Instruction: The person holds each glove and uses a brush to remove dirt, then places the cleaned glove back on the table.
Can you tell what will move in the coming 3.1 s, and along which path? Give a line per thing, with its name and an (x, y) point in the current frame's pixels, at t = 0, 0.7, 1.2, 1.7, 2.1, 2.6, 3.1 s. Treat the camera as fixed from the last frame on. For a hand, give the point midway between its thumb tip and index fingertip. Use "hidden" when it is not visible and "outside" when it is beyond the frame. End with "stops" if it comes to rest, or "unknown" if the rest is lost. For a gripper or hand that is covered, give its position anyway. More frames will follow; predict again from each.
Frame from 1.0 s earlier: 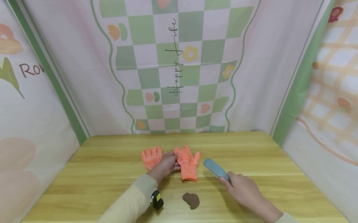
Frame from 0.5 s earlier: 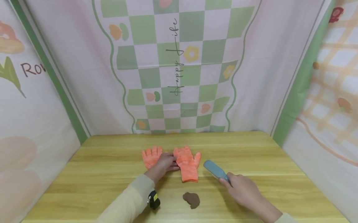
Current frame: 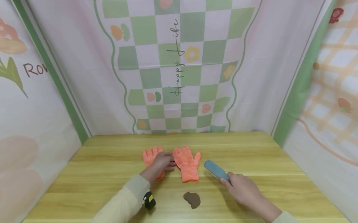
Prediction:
blue cleaning brush: (218, 172) (221, 169) (223, 168) (223, 166) (223, 166) (221, 168) (220, 169)
left hand: (180, 156) (179, 158) (180, 161) (178, 164) (175, 165) (170, 167) (168, 166)
right hand: (231, 182) (235, 180) (236, 177) (236, 176) (232, 174) (232, 176) (233, 177)

